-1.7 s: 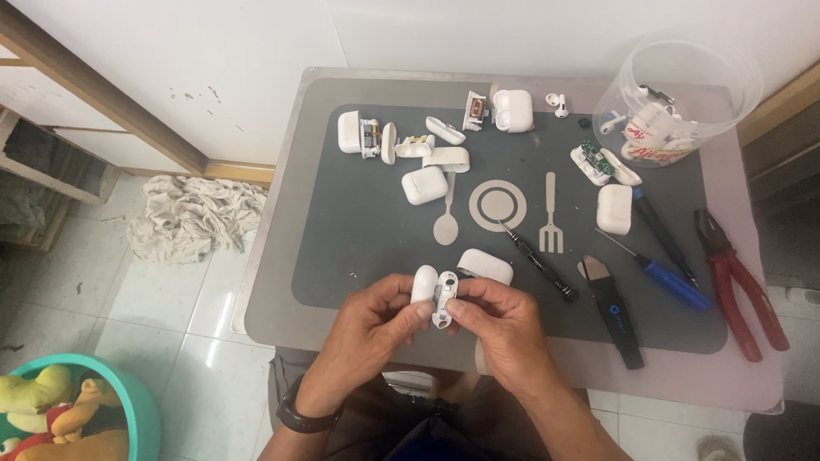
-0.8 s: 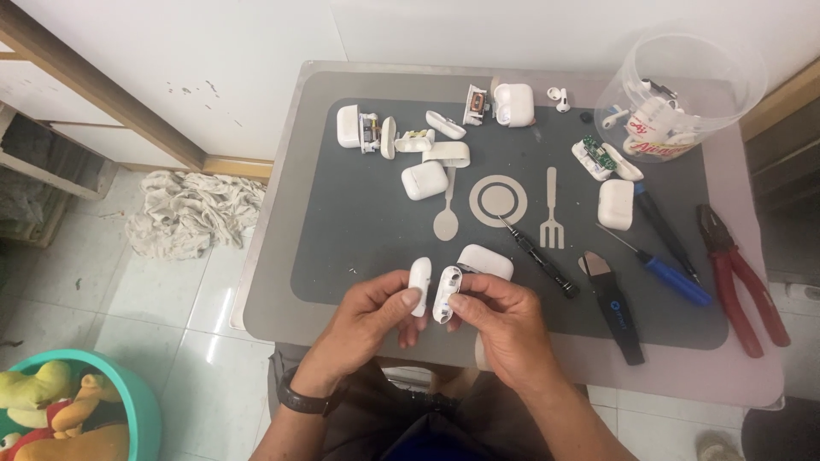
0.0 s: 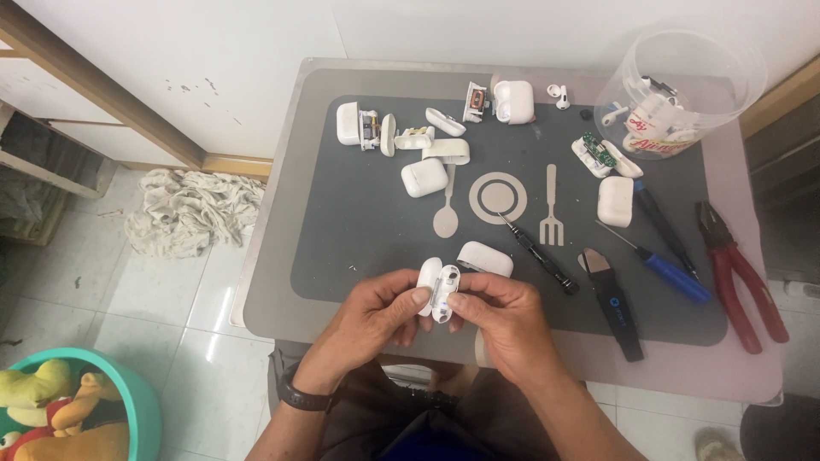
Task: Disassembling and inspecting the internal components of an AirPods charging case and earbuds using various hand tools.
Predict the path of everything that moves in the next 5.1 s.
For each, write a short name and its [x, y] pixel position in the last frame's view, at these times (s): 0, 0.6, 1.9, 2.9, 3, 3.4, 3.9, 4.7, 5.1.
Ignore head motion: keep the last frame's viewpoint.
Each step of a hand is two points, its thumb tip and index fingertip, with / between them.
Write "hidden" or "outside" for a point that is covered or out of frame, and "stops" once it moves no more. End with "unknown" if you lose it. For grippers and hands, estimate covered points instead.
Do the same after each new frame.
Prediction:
white inner earbud tray: [445, 293] [443, 291] [448, 298] [454, 299] [453, 300] [450, 301] [451, 297] [459, 295] [459, 301]
left hand: [427, 291]/[441, 303] [425, 291]/[435, 301] [434, 300]/[442, 304] [438, 299]/[449, 306] [437, 301]/[449, 304] [435, 303]/[448, 290] [436, 298]/[439, 304] [441, 296]/[459, 259] [450, 307]/[464, 276]
right hand: [451, 300]/[445, 285] [446, 299]/[442, 282] [452, 307]/[448, 288] [457, 306]/[451, 290] [457, 306]/[451, 290] [455, 311]/[451, 292] [456, 305]/[451, 286] [469, 299]/[454, 280] [470, 304]/[459, 285]

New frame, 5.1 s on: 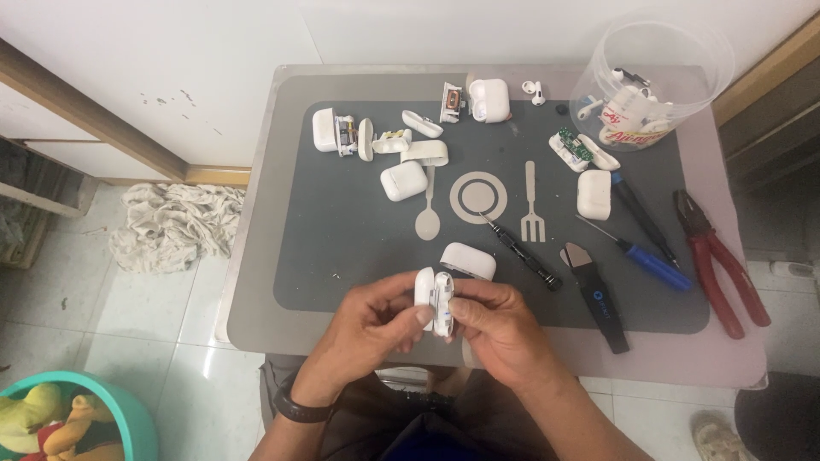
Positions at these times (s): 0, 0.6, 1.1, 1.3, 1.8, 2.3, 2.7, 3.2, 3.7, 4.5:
white charging case lid: [424, 291] [421, 276] [420, 277] [427, 274] [441, 264] [431, 277] [427, 273] [434, 275] [440, 273] [402, 281]
white inner earbud tray: [443, 303] [437, 289] [437, 286] [443, 286] [431, 283] [413, 259] [411, 270] [402, 272] [427, 276] [411, 284]
left hand: [432, 311]/[445, 278] [423, 295]/[437, 285] [425, 293]/[446, 305] [430, 289]/[448, 277] [450, 310]/[444, 265] [410, 281]/[434, 285] [414, 287]/[434, 297] [400, 285]/[411, 286] [421, 303]/[427, 291] [396, 286]/[410, 260]
right hand: [454, 307]/[442, 287] [446, 293]/[438, 268] [446, 287]/[434, 272] [454, 286]/[439, 270] [439, 289]/[438, 274] [441, 290]/[452, 249] [425, 291]/[426, 262] [431, 293]/[422, 272] [428, 296]/[434, 265] [418, 304]/[416, 272]

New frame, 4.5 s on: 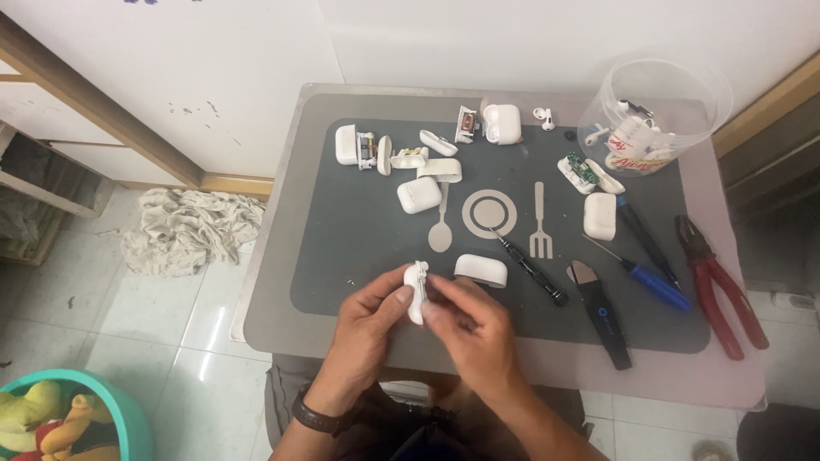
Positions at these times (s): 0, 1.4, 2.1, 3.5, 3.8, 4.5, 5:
white inner earbud tray: [422, 289] [438, 292] [437, 293] [438, 300] stops
left hand: [408, 291]/[420, 267] [427, 314]/[416, 314] [420, 291]/[437, 277] [420, 288]/[435, 291] [420, 294]/[429, 288] [419, 288]/[435, 292] [422, 285]/[441, 303]
right hand: [428, 309]/[427, 278] [444, 295]/[437, 287] [442, 296]/[433, 281] [441, 303]/[431, 289] stops

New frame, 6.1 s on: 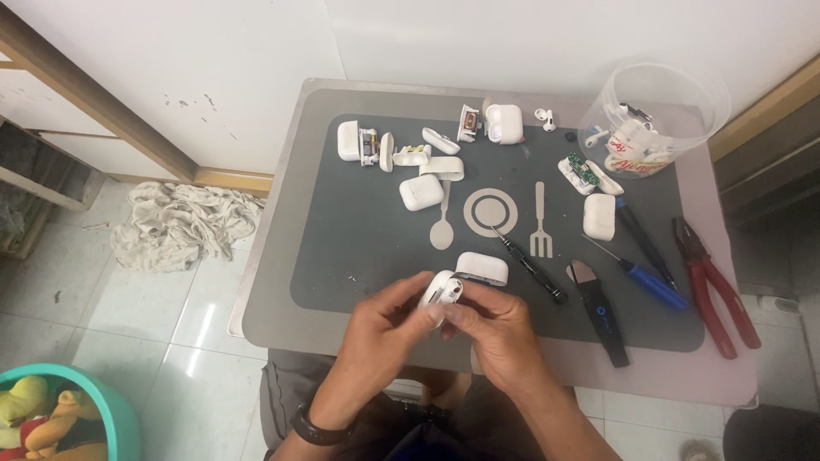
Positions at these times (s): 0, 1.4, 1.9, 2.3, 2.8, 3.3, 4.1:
white charging case lid: [434, 289] [388, 276] [390, 274] [393, 273] [404, 276] [438, 281] [445, 292]
white inner earbud tray: [448, 293] [397, 280] [396, 280] [399, 279] [417, 284] [438, 289] hidden
white charging case body: [482, 269] [478, 266] [445, 293] [445, 295] [447, 295] [448, 308] [447, 309]
left hand: [448, 303]/[455, 296] [393, 286]/[395, 267] [394, 287]/[396, 259] [396, 288]/[395, 259] [404, 292]/[405, 264] [432, 296]/[446, 269] [451, 329]/[453, 278]
right hand: [443, 309]/[437, 285] [498, 292]/[487, 254] [457, 309]/[447, 285] [450, 313]/[447, 287] [452, 311]/[450, 278] [453, 318]/[457, 261] [456, 314]/[452, 268]

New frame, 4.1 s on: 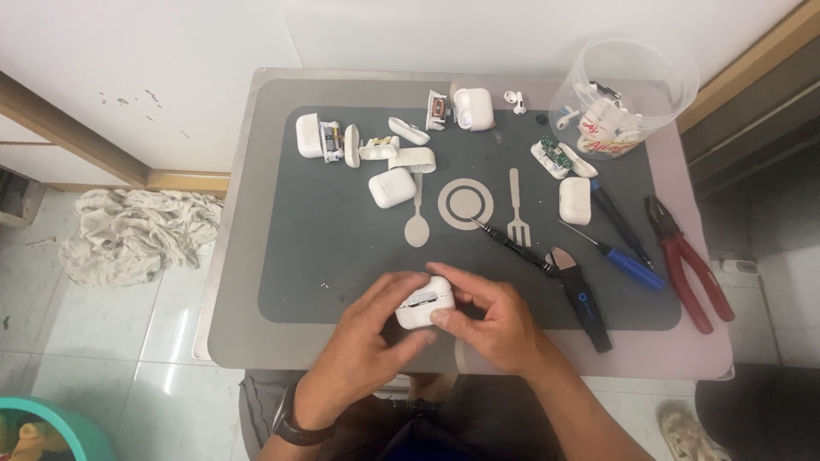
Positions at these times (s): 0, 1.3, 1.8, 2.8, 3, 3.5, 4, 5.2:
left hand: [432, 333]/[431, 279] [430, 333]/[433, 285] [435, 330]/[432, 283] [415, 298]/[421, 282] [395, 280]/[411, 274] [408, 302]/[415, 279] [392, 294]/[395, 278] [424, 325]/[421, 259]
right hand: [437, 316]/[429, 267] [453, 321]/[437, 278] [449, 318]/[445, 294] [432, 311]/[425, 292] [431, 320]/[422, 294] [440, 305]/[430, 286] [431, 319]/[427, 290] [425, 323]/[435, 287]

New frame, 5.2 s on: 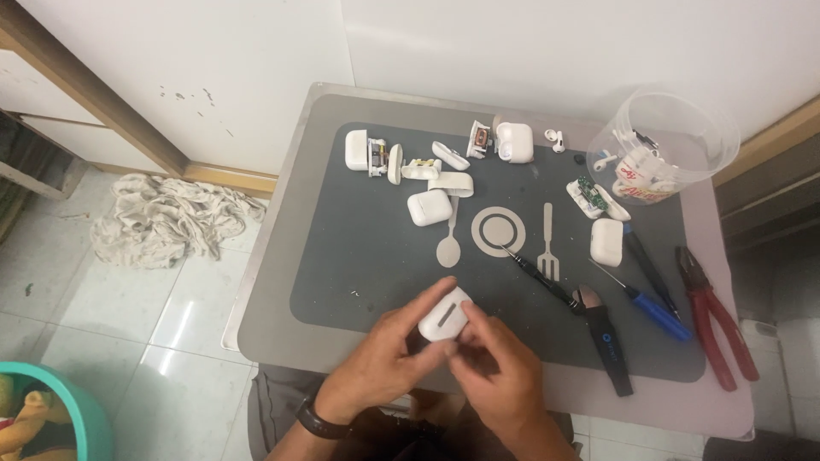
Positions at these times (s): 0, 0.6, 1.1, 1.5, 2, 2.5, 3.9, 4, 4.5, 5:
white charging case lid: [439, 309] [450, 321] [462, 311] [448, 306] [451, 298] [457, 306] [439, 315] [432, 314] [434, 308] [443, 318]
white charging case body: [450, 323] [460, 331] [469, 323] [457, 322] [456, 315] [465, 325] [456, 328] [452, 331] [452, 335] [465, 324]
left hand: [453, 346]/[456, 280] [466, 350]/[450, 347] [420, 305]/[435, 294] [457, 317]/[448, 285] [437, 316]/[434, 287] [445, 316]/[450, 299] [430, 318]/[437, 293] [418, 309]/[430, 293] [415, 307]/[426, 295] [436, 337]/[439, 309]
right hand: [449, 344]/[465, 310] [454, 350]/[452, 293] [446, 293]/[468, 304] [449, 285]/[440, 263] [454, 325]/[449, 307] [456, 334]/[453, 316] [461, 342]/[452, 324] [461, 342]/[453, 334] [455, 350]/[446, 325] [458, 341]/[456, 318]

